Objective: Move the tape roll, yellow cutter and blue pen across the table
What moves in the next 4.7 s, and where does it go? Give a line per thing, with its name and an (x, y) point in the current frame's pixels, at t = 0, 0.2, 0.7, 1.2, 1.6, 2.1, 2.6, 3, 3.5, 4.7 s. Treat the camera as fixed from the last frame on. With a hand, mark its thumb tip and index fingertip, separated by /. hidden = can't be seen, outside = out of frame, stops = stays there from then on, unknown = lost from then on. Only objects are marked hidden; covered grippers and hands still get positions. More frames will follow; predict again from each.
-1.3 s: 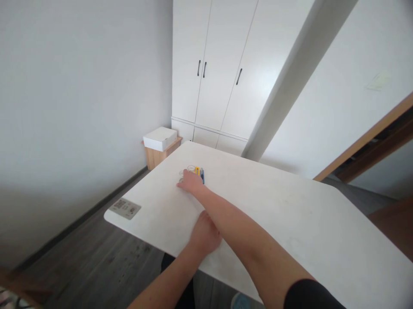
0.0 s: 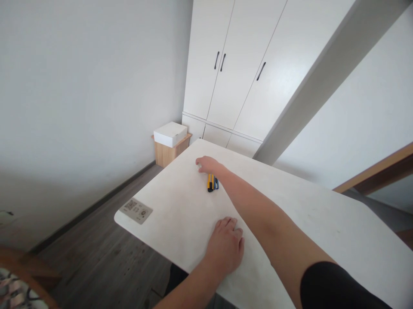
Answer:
clear tape roll: (203, 169) (203, 169) (203, 170) (203, 170) (203, 171) (235, 182) (289, 237) (282, 236) (281, 235) hidden
right hand: (200, 172)/(196, 166) (205, 171)/(201, 165) (205, 174)/(199, 167) (205, 174)/(198, 167) (205, 174)/(198, 170) (236, 188)/(231, 180) (291, 246)/(282, 230) (285, 244)/(274, 229) (285, 245)/(274, 230) unknown

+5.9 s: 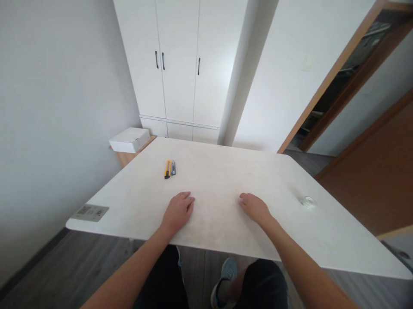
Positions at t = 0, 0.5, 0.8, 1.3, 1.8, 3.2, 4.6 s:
yellow box cutter: (168, 169) (168, 169) (167, 166) (162, 172) (298, 211) (315, 216) (315, 216)
blue and gray pen: (174, 168) (174, 168) (174, 168) (174, 168) (174, 168) (176, 169) (330, 228)
right hand: (241, 203)/(238, 202) (165, 171)/(169, 172) (167, 171)/(168, 168) (168, 173)/(166, 173) (312, 218)/(301, 211) (181, 173)/(183, 171) (243, 209)/(245, 197)

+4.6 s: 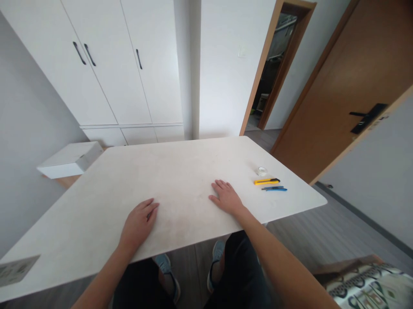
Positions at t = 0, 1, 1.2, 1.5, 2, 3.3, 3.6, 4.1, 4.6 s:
clear tape roll: (262, 171) (262, 171) (262, 171) (262, 171) (262, 171) hidden (228, 166) (96, 197) (95, 202)
yellow box cutter: (267, 182) (267, 182) (267, 182) (267, 182) (267, 182) (258, 172) (227, 163) (86, 195) (84, 188)
blue and gray pen: (274, 188) (274, 188) (274, 188) (274, 188) (274, 188) (258, 169) (224, 161) (76, 192) (77, 186)

